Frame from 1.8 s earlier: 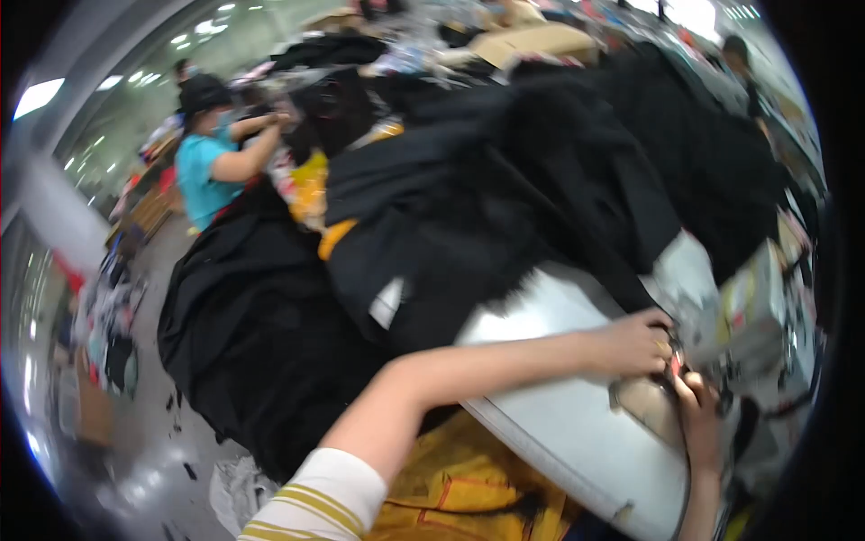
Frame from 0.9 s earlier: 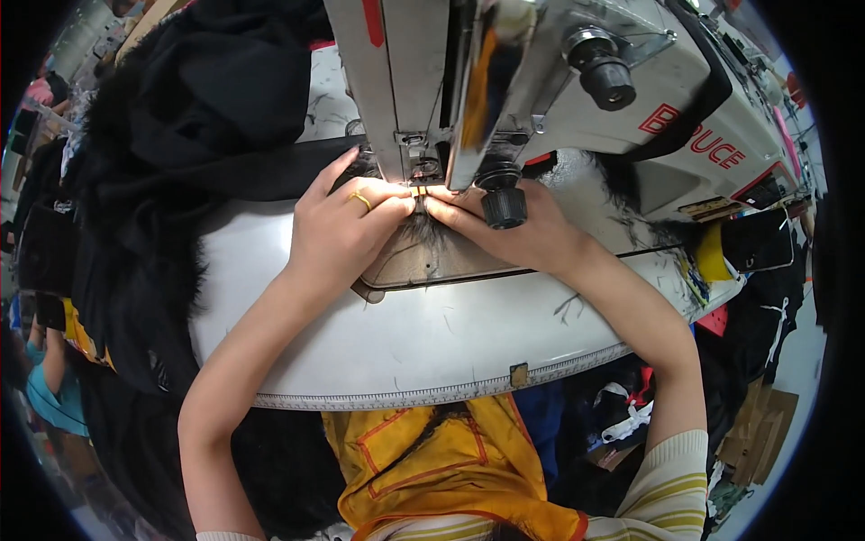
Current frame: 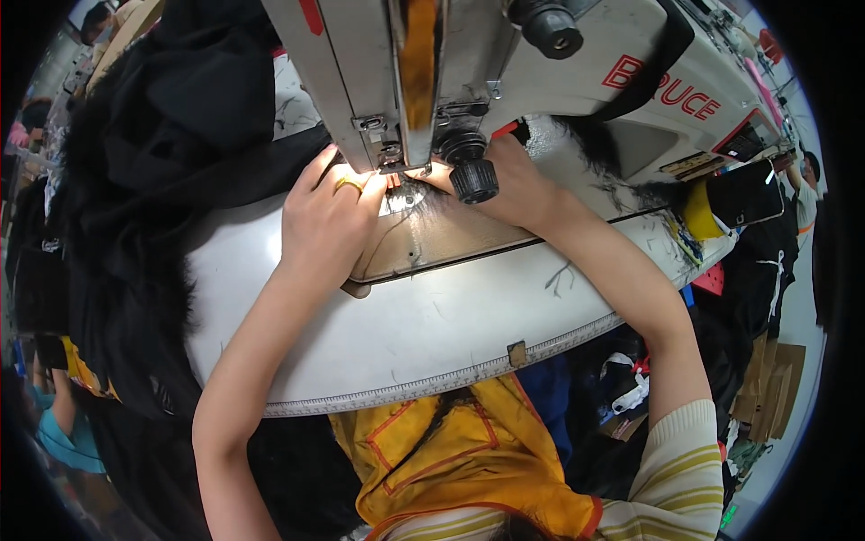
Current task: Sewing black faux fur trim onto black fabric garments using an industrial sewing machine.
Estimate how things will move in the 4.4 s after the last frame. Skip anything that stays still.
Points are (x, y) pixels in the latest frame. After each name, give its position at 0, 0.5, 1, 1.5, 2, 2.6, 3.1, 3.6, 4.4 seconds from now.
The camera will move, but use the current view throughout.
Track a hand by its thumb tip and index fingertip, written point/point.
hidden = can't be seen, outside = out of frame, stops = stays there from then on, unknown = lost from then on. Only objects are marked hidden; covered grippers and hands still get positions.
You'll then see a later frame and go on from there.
black garment with straps: (176, 169) (172, 168) (153, 178) (160, 179) (162, 166) (159, 188) (154, 182) (171, 174) (153, 186)
black faux fur trim piece: (406, 192) (397, 232) (395, 199) (396, 191) (396, 193) (390, 205) (388, 204) (396, 202) (399, 214)
left hand: (367, 193)/(378, 180) (367, 241)/(369, 212) (350, 215)/(371, 198) (350, 198)/(361, 183) (350, 190)/(361, 182) (366, 218)/(360, 194) (336, 200)/(360, 181) (351, 196)/(360, 186) (366, 231)/(376, 200)
right hand: (451, 179)/(453, 176) (441, 224)/(423, 209) (447, 184)/(441, 175) (455, 183)/(463, 184) (457, 191)/(463, 187) (435, 193)/(423, 179) (432, 196)/(427, 184) (450, 202)/(459, 199) (450, 202)/(428, 187)

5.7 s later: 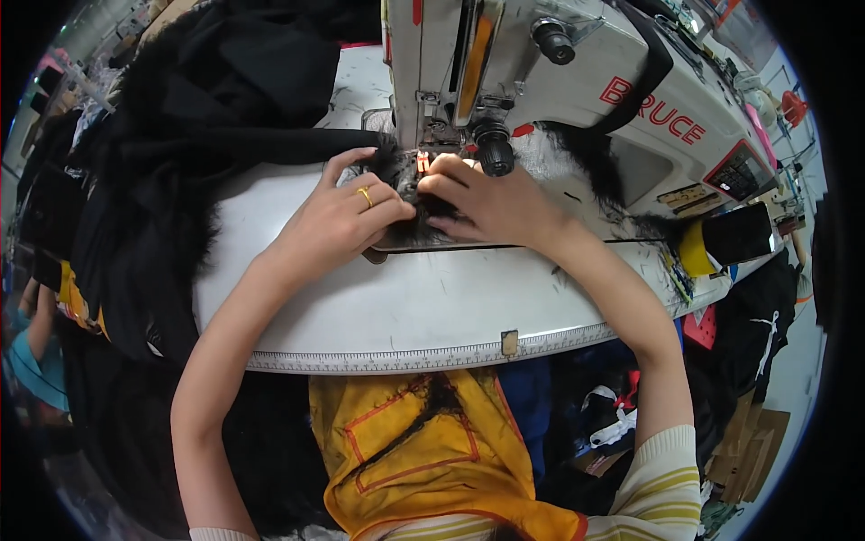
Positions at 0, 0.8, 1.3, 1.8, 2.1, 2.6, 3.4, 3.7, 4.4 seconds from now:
black garment with straps: (196, 135) (220, 116) (218, 115) (205, 124) (213, 114) (226, 111) (164, 151) (166, 156) (168, 142)
black faux fur trim piece: (416, 203) (412, 185) (409, 181) (418, 196) (410, 186) (413, 176) (346, 119) (334, 232) (354, 246)
left hand: (379, 222)/(400, 212) (370, 183)/(398, 168) (369, 178)/(393, 164) (379, 201)/(391, 189) (368, 179)/(394, 170) (375, 174)/(389, 166) (332, 163)/(344, 146) (312, 272)/(340, 245) (337, 282)/(348, 273)
right hand: (442, 219)/(431, 191) (474, 194)/(482, 193) (477, 184)/(484, 184) (455, 192)/(438, 178) (474, 195)/(482, 191) (469, 192)/(480, 189) (520, 151)/(526, 137) (420, 241)/(371, 224) (424, 256)/(404, 244)

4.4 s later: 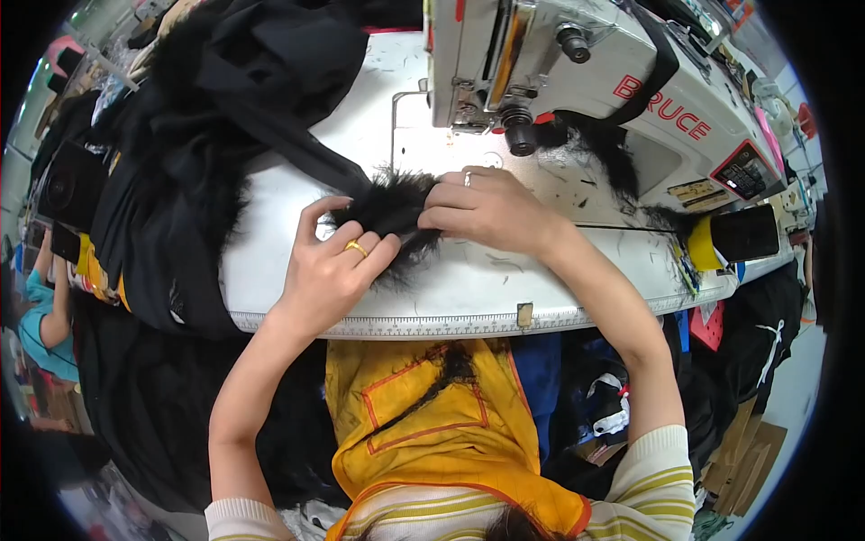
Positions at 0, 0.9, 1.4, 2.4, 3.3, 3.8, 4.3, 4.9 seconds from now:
black garment with straps: (216, 115) (255, 82) (242, 111) stops
black faux fur trim piece: (389, 219) (414, 70) (395, 79) stops
black faux fur trim piece: hidden hidden hidden (409, 166) (431, 170) (427, 166) (441, 176) (440, 173)
bunch of black faux fur strips: (611, 156) (611, 156) (611, 156) (611, 156) (554, 187) (563, 203) (575, 169) (579, 177)
left hand: (370, 252)/(382, 244) (423, 119)/(429, 106) (414, 133)/(431, 102) (400, 219)/(426, 201) (420, 195)/(432, 180) (403, 197)/(418, 182) (412, 190)/(435, 173) (436, 194)/(458, 185)
right hand: (451, 233)/(434, 221) (511, 127)/(513, 113) (497, 134)/(495, 122) (506, 124)/(504, 117) (574, 166)/(566, 142) (550, 176)/(504, 158) (517, 198)/(489, 179) (606, 177)/(560, 135)

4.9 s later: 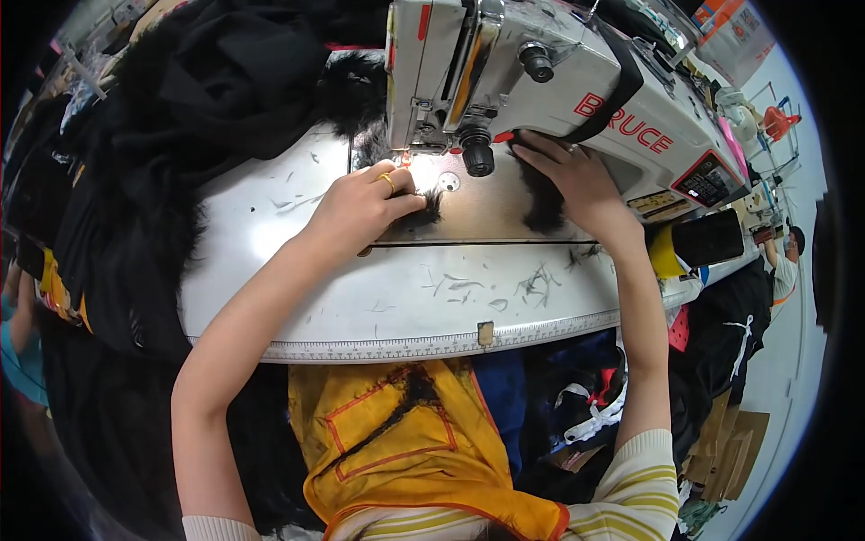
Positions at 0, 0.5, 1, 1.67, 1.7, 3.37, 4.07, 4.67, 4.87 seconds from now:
black garment with straps: (196, 128) (196, 128) (196, 128) (196, 128) (196, 128) (196, 128) (185, 135) (170, 143) (128, 201)
black faux fur trim piece: (354, 92) (354, 92) (354, 92) (354, 92) (354, 92) (354, 92) (331, 165) (315, 232) (288, 239)
black faux fur trim piece: (399, 189) (419, 194) (399, 194) (411, 204) (410, 203) (408, 180) (470, 194) (533, 212) (337, 284)
bunch of black faux fur strips: (543, 192) (554, 179) (570, 179) stops
left hand: (395, 212)/(417, 202) (406, 208)/(428, 200) (392, 210)/(412, 203) (375, 202)/(396, 188) (376, 201)/(395, 186) (398, 178)/(398, 163) (246, 172)/(257, 133) (256, 248)/(262, 217) (241, 257)/(246, 221)
right hand: (569, 190)/(523, 148) (518, 143)/(504, 125) (484, 134)/(481, 122) (462, 209)/(434, 196) (457, 206)/(428, 195) (439, 184)/(446, 163) (406, 118)/(420, 102) (508, 258)/(513, 236) (362, 306)/(356, 283)

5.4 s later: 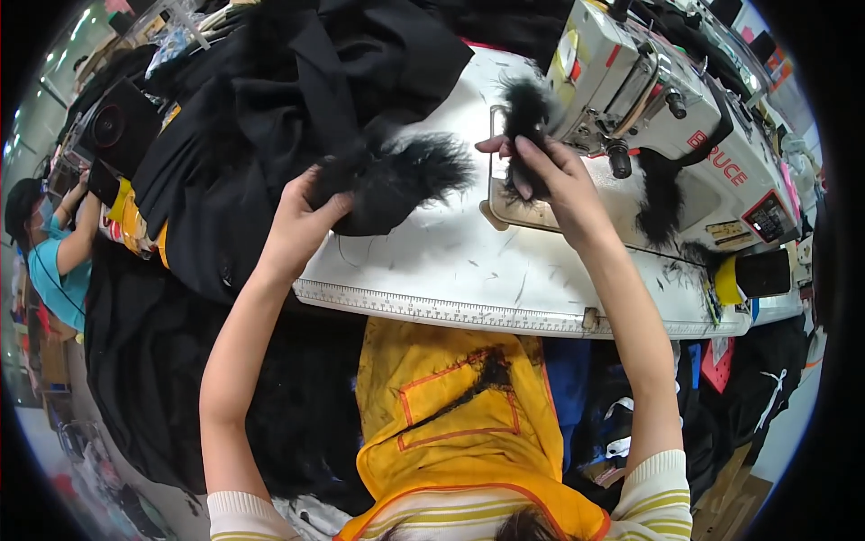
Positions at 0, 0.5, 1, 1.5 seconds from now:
black garment with straps: (284, 142) (262, 163) (245, 172) (264, 161)
black faux fur trim piece: (524, 135) (383, 148) (357, 143) (388, 181)
left hand: (357, 196)/(356, 172) (270, 206)/(268, 161) (283, 246)/(298, 190) (355, 172)/(363, 125)
right hand: (515, 138)/(487, 146) (406, 153)/(386, 171) (458, 105)/(428, 125) (422, 226)/(422, 203)

